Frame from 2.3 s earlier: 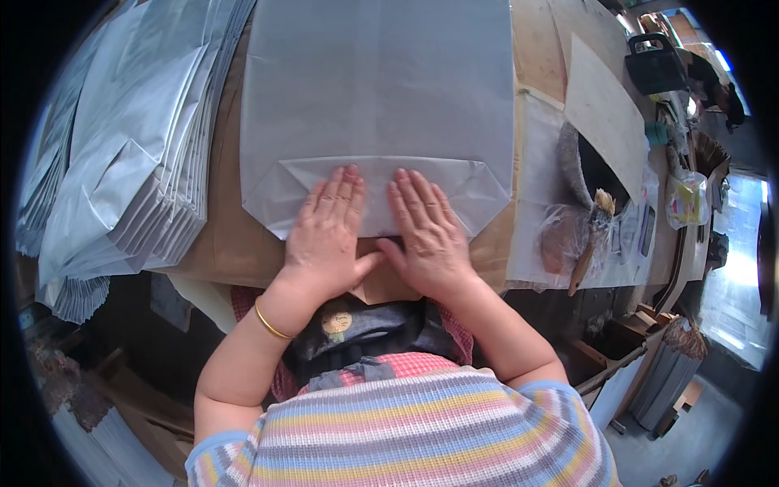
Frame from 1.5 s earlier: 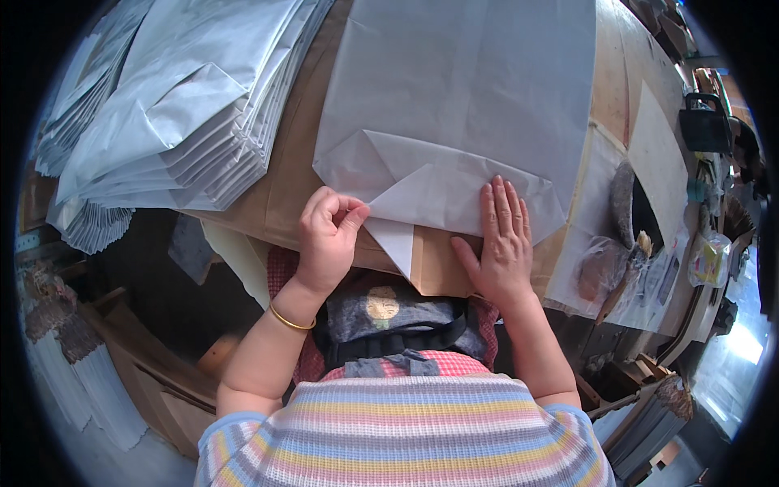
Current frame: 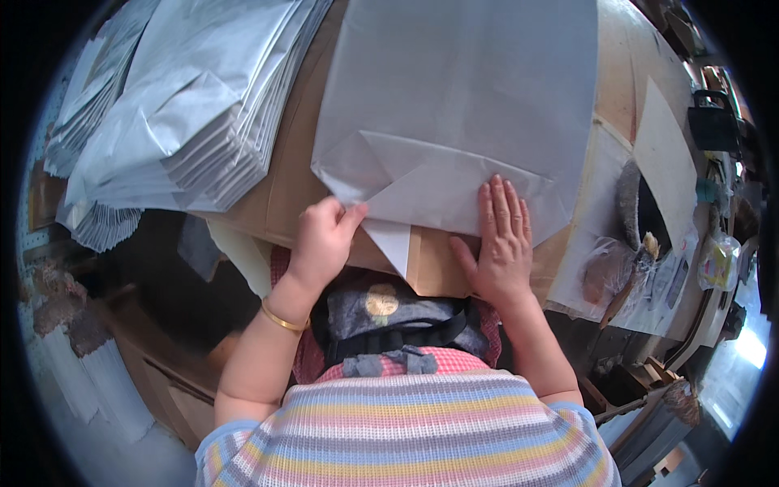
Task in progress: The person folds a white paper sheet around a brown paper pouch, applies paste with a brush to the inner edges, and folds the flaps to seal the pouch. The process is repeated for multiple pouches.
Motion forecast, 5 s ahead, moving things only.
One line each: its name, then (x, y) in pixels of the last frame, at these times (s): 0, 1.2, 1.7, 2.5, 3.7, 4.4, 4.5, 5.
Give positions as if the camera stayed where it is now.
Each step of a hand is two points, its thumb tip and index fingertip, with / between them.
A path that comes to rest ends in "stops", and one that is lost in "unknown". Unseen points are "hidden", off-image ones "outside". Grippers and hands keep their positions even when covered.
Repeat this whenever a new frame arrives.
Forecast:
white paper bag with brown lining: (456, 110) (457, 80) (460, 96) (459, 92) (203, 33) (215, 44) stops
white paper bag with brown lining: hidden hidden hidden hidden (483, 54) (474, 89) (473, 92) (477, 77)
left hand: (357, 202)/(349, 210) (412, 219)/(418, 152) (367, 213)/(317, 136) (407, 224)/(410, 150) (123, 159)/(138, 122) (361, 136)/(358, 131) (355, 134)/(357, 132) (414, 220)/(403, 143)
right hand: (460, 236)/(489, 182) (434, 226)/(457, 168) (499, 248)/(533, 203) (449, 236)/(481, 181) (481, 226)/(477, 212) (542, 178)/(542, 167) (544, 176)/(541, 168) (462, 228)/(486, 158)

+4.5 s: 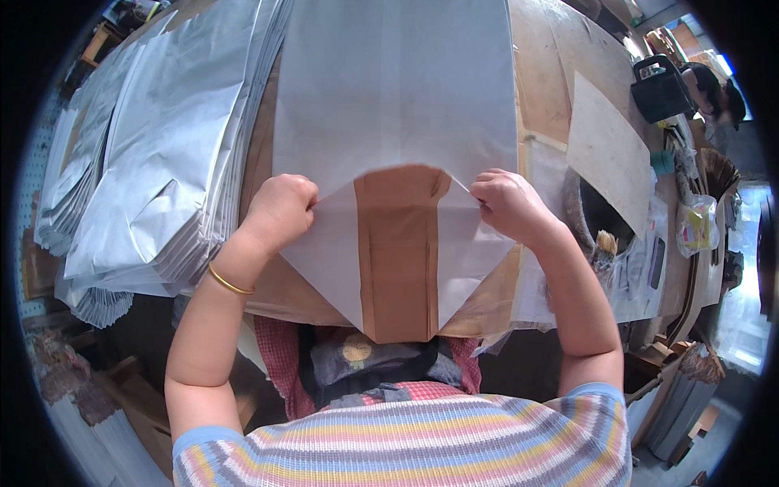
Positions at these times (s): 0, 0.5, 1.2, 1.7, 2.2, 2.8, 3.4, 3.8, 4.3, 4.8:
white paper bag with brown lining: (394, 152) (393, 139) (409, 168) (413, 172) (414, 173) (411, 177) (387, 183) (383, 185) stops
left hand: (306, 208)/(307, 206) (371, 275)/(347, 208) (362, 188)/(349, 167) (356, 188)/(345, 167) (353, 198)/(346, 171) (330, 182)/(345, 176) (340, 182)/(355, 166) (345, 181)/(358, 163) (350, 187)/(360, 167) (349, 188)/(361, 169)
right hand: (484, 208)/(480, 200) (415, 274)/(422, 207) (457, 196)/(454, 180) (454, 200)/(458, 179) (376, 217)/(365, 194) (372, 199)/(373, 187) (437, 204)/(451, 180) (437, 198)/(444, 177) (437, 199)/(442, 178) (438, 198)/(444, 167)

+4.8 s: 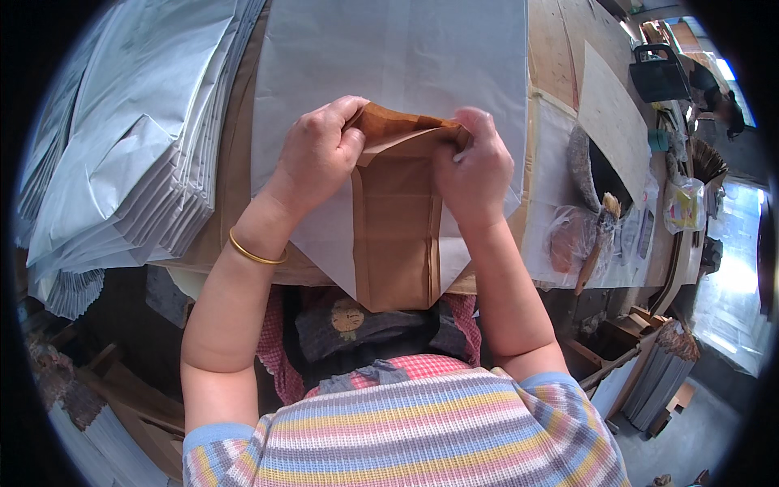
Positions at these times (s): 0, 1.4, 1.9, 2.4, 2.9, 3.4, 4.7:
white paper bag with brown lining: (392, 124) (394, 127) (403, 103) (402, 100) (399, 114) (391, 120) (416, 88)
left hand: (352, 126)/(367, 106) (353, 130)/(368, 108) (399, 138)/(407, 125) (419, 130)/(410, 129) (397, 118)/(389, 116) (385, 226)/(380, 219) (353, 165)/(340, 164)
right hand: (449, 144)/(458, 112) (481, 143)/(472, 125) (481, 131)/(464, 118) (439, 175)/(443, 167) (443, 216)/(434, 188) (440, 246)/(433, 226) (504, 223)/(509, 209)

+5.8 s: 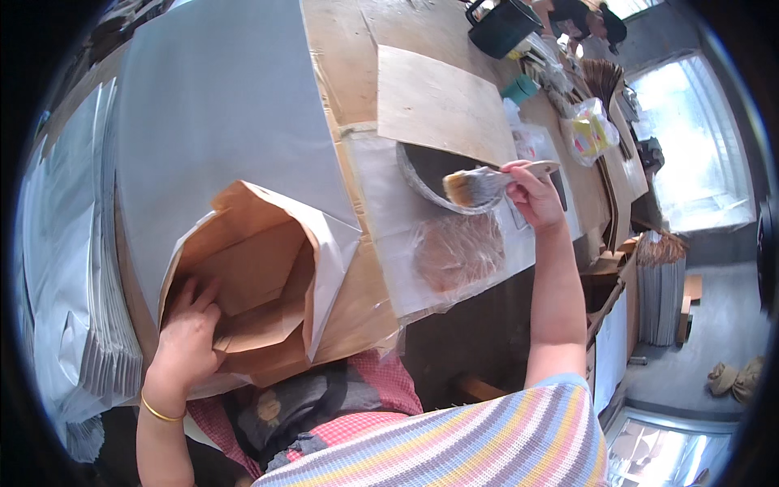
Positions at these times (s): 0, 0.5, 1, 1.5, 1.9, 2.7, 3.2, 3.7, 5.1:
white paper bag with brown lining: (231, 183) (220, 214) (222, 220) (229, 214) (220, 212) (222, 220) (229, 228) (221, 225) (228, 218)
wooden-handled paste brush: (493, 183) (238, 300) (271, 279) (318, 262) (280, 175) (250, 202) (245, 208) (241, 220) (244, 290)
left hand: (212, 344)/(212, 323) (216, 343)/(213, 335) (206, 276)/(211, 268) (214, 273)/(208, 273) (216, 276)/(218, 277) (218, 277)/(178, 250) (225, 339)/(230, 327) (222, 339)/(225, 334) (217, 269)/(201, 266)
right hand: (514, 174)/(505, 172) (256, 305)/(232, 291) (264, 273)/(268, 276) (314, 255)/(319, 258) (329, 184)/(305, 173) (298, 194)/(266, 191) (292, 195)/(258, 193) (295, 197)/(256, 204) (238, 288)/(242, 287)

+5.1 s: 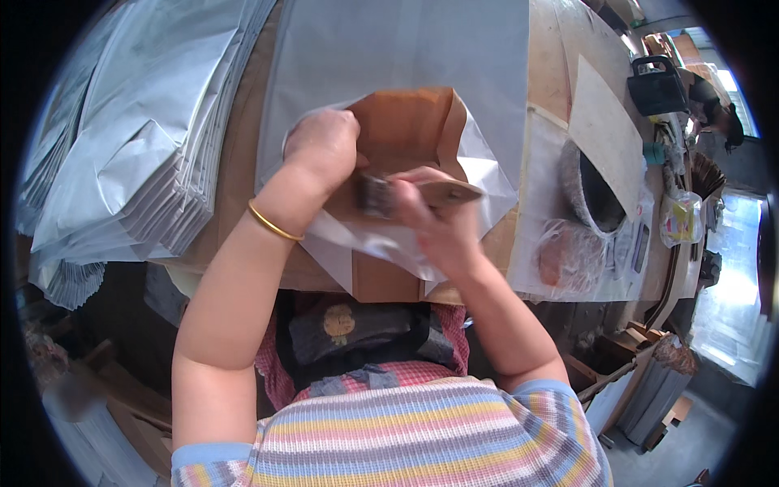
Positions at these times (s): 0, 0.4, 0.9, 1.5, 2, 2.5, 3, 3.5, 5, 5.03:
white paper bag with brown lining: (396, 119) (395, 122) (394, 114) (394, 126) (399, 129) (398, 128) (391, 142) (395, 111) (409, 93) (409, 93)
wooden-handled paste brush: (416, 195) (482, 203) (457, 117) (452, 136) (463, 280) (364, 252) (459, 305) (525, 170) (580, 228) (591, 240)
left hand: (355, 162)/(338, 150) (352, 159)/(346, 152) (393, 178)/(396, 168) (346, 199)/(348, 153) (350, 191)/(355, 144) (347, 171)/(355, 149) (344, 171)/(352, 150) (339, 176)/(351, 154) (330, 177)/(322, 164) (332, 177)/(324, 164)
right hand: (396, 190)/(398, 190) (470, 197)/(475, 198) (494, 144)/(475, 121) (491, 148)/(462, 132) (464, 294)/(455, 273) (374, 279)/(358, 257) (450, 308)/(446, 294) (505, 174)/(501, 172) (568, 248)/(578, 225) (583, 258)/(593, 236)

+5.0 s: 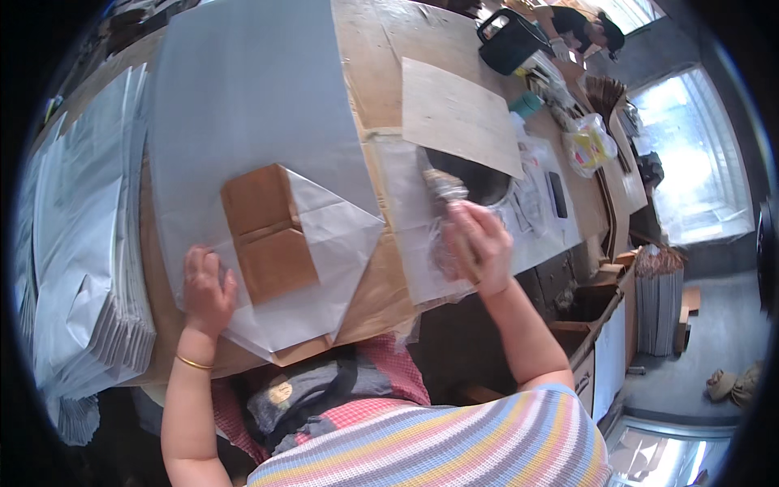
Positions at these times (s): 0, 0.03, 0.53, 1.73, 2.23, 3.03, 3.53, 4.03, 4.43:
white paper bag with brown lining: (262, 177) (262, 177) (255, 186) (259, 211) (257, 217) (251, 205) (253, 202) (244, 182) (249, 179)
wooden-handled paste brush: (455, 219) (476, 224) (475, 232) stops
left hand: (229, 273)/(218, 264) (230, 273)/(220, 265) (198, 249)/(199, 243) (227, 317)/(234, 299) (226, 317)/(233, 302) (237, 328)/(232, 316) (238, 278)/(227, 284) (255, 291)/(234, 271) (267, 310)/(237, 255)
right hand: (453, 244)/(448, 219) (476, 244)/(473, 220) (341, 202)/(336, 193) (366, 259)/(363, 269) (365, 266)/(361, 279) (351, 287)/(350, 278) (319, 256)/(331, 251) (308, 261)/(314, 244) (298, 300)/(300, 243)

